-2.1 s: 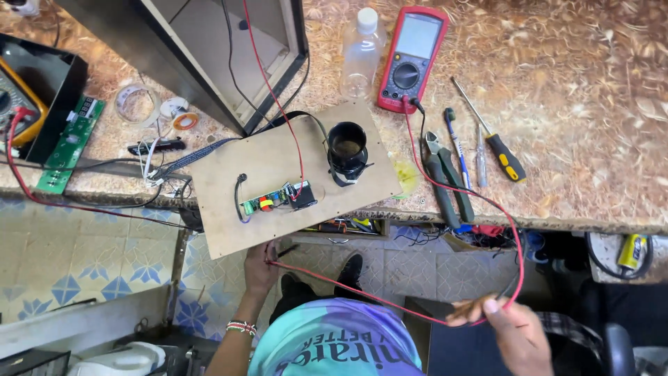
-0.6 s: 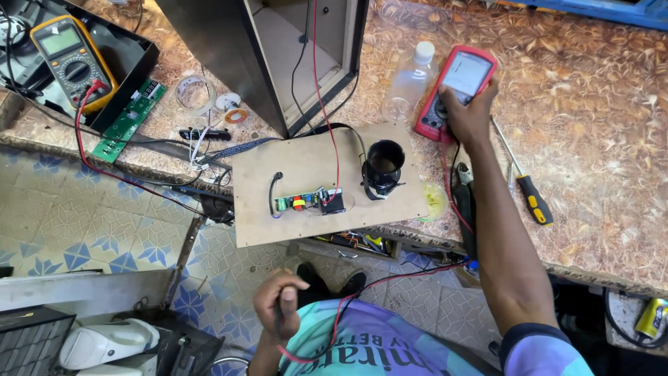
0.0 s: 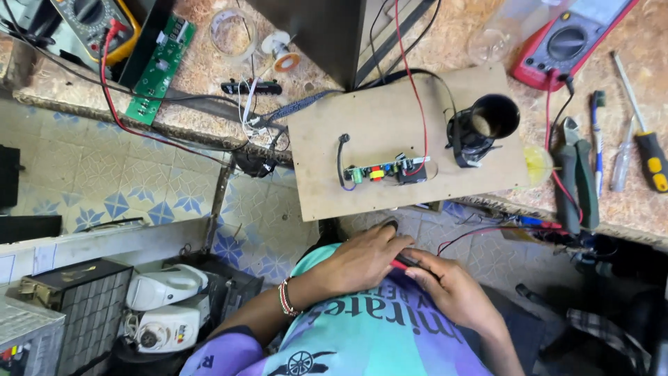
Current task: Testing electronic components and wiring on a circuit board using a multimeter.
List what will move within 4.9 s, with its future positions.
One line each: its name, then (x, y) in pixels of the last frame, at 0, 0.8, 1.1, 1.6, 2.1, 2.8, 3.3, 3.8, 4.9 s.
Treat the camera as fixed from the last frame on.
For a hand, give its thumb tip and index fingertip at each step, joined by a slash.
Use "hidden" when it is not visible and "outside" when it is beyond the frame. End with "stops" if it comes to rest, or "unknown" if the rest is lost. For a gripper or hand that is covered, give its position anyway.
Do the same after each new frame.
wooden speaker panel with circuit board: (405, 143) (405, 143) (408, 147) (371, 116) (373, 89) (376, 96) (373, 100) (372, 122) (372, 154)
red multimeter probe: (400, 265) (303, 269) (278, 292) (358, 216) (379, 204) (398, 181) (397, 164) (395, 165) hidden
black multimeter probe: (407, 259) (463, 215) (454, 207) (450, 166) (462, 123) (459, 138) (456, 146) (437, 184) (415, 217)
left hand: (392, 264)/(412, 240) (318, 268)/(347, 252) (304, 298)/(327, 270) (368, 220)/(389, 173) (390, 185)/(406, 162) (406, 177)/(408, 148) (402, 172)/(404, 148) (397, 179)/(399, 156) (386, 211)/(398, 196)
right hand: (409, 272)/(399, 250) (451, 212)/(471, 195) (469, 194)/(457, 176) (442, 144)/(459, 134) (462, 110)/(469, 98) (457, 121)/(466, 112) (445, 121)/(462, 116) (430, 157)/(447, 149) (397, 236)/(416, 193)

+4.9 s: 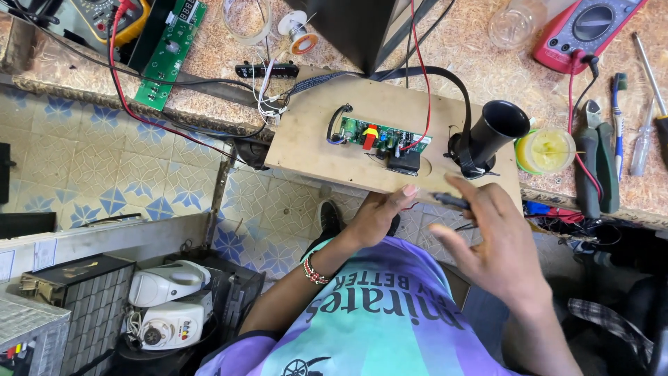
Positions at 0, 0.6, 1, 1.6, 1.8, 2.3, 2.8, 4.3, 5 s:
black multimeter probe: (453, 201) (556, 199) (463, 192) (460, 187) (461, 187) (460, 187) (456, 186) stops
left hand: (414, 198)/(423, 183) (412, 181)/(394, 207) (411, 179)/(434, 172) (409, 180)/(391, 204) (411, 180)/(437, 178) (411, 178)/(425, 196) (423, 175)/(426, 159) stops
right hand: (435, 221)/(453, 176) (539, 215)/(552, 202) (450, 181)/(454, 169) (449, 178)/(454, 167) (449, 178)/(455, 167) (448, 178)/(453, 166) (443, 178)/(444, 165) (439, 177)/(441, 164) (437, 177)/(440, 164)

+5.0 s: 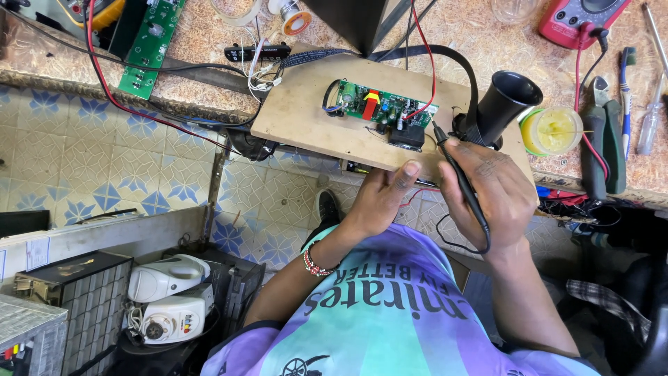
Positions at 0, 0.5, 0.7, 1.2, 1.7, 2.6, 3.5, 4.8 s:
wooden speaker panel with circuit board: (392, 119) (393, 119) (393, 119) (393, 119) (393, 120) (395, 99) (392, 102) (396, 116)
black multimeter probe: (459, 171) (459, 171) (460, 171) (460, 171) (462, 171) (513, 142) (502, 154) (469, 166)
left hand: (424, 160)/(428, 148) (425, 160)/(428, 142) (424, 159)/(428, 143) (423, 160)/(425, 143) (427, 159)/(430, 146) (418, 160)/(426, 137) (412, 153)/(438, 159) (414, 180)/(415, 188)
right hand: (441, 161)/(443, 147) (440, 162)/(444, 146) (440, 162)/(444, 145) (442, 162)/(445, 146) (445, 161)/(446, 146) (489, 142)/(487, 135) (476, 153)/(478, 146) (458, 157)/(453, 140)

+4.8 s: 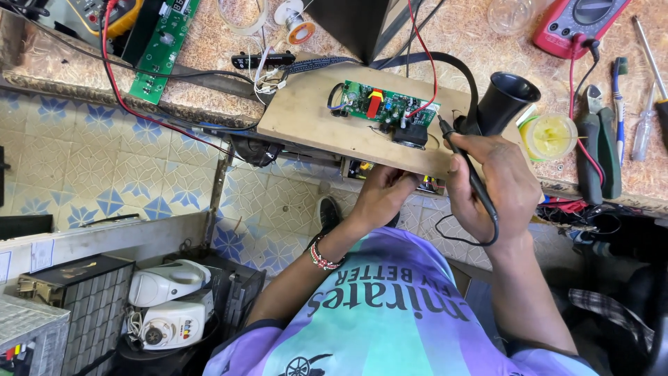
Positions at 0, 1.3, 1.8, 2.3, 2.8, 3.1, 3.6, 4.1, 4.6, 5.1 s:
left hand: (413, 181)/(415, 188) (419, 181)/(421, 187) (416, 180)/(425, 182) (417, 177)/(428, 177) (413, 183)/(426, 178) (413, 184)/(423, 179) (418, 181)/(427, 173) (418, 182)/(429, 173) (412, 185)/(422, 177) (411, 185)/(423, 178)

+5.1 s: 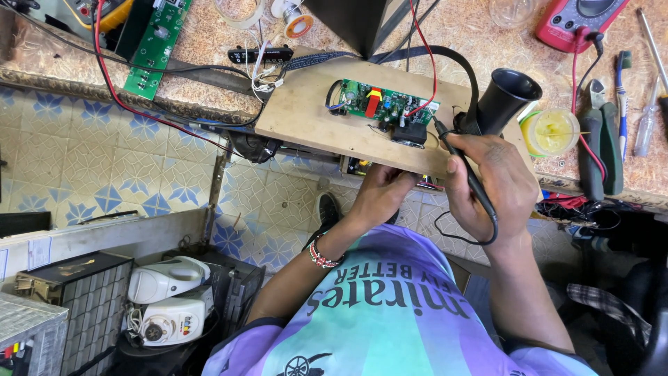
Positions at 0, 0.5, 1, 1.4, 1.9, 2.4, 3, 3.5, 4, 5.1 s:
wooden speaker panel with circuit board: (396, 117) (395, 117) (396, 117) (396, 117) (396, 116) (396, 117) (396, 118) (396, 118) (396, 116) (405, 68)
black multimeter probe: (464, 166) (465, 167) (459, 165) (459, 165) (461, 165) (462, 166) (463, 167) (462, 167) (464, 166) (556, 110)
left hand: (410, 182)/(423, 175) (410, 183)/(422, 177) (410, 182)/(422, 179) (412, 179)/(423, 178) (413, 179)/(424, 176) (412, 183)/(421, 181) (409, 183)/(418, 182) (413, 180)/(424, 177) (409, 183)/(417, 184) (421, 137)/(448, 139)
right hand: (452, 158)/(447, 142) (452, 160)/(447, 142) (443, 159)/(443, 142) (443, 160)/(443, 143) (444, 160)/(444, 142) (446, 159)/(445, 142) (448, 159)/(447, 144) (448, 158)/(447, 142) (448, 159)/(447, 141) (516, 106)/(521, 94)

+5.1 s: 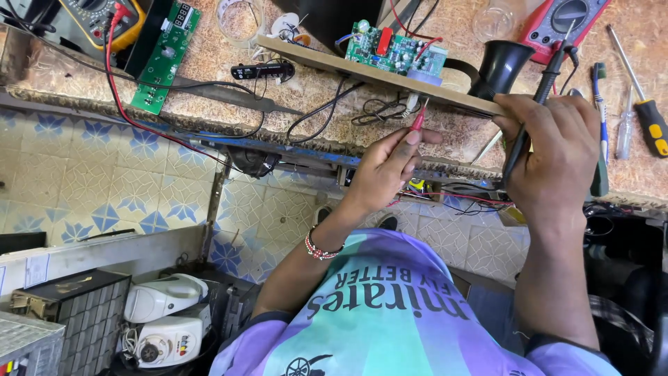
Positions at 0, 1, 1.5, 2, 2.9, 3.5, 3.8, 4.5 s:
wooden speaker panel with circuit board: (397, 76) (394, 82) (392, 90) (386, 114) (386, 131) stops
red multimeter probe: (417, 123) (413, 121) (410, 127) (397, 155) hidden hidden hidden hidden
black multimeter probe: (534, 110) (533, 111) (525, 122) (500, 163) (473, 155) (449, 169) stops
left hand: (414, 139)/(439, 141) (411, 133)/(432, 141) (412, 143)/(430, 132) (404, 160)/(393, 179) (419, 186)/(413, 168) (417, 178)/(416, 163) stops
right hand: (499, 107)/(502, 97) (497, 117)/(498, 105) (485, 127)/(491, 119) (464, 164)/(469, 157) (454, 147)/(451, 130) (433, 158)/(436, 142) stops

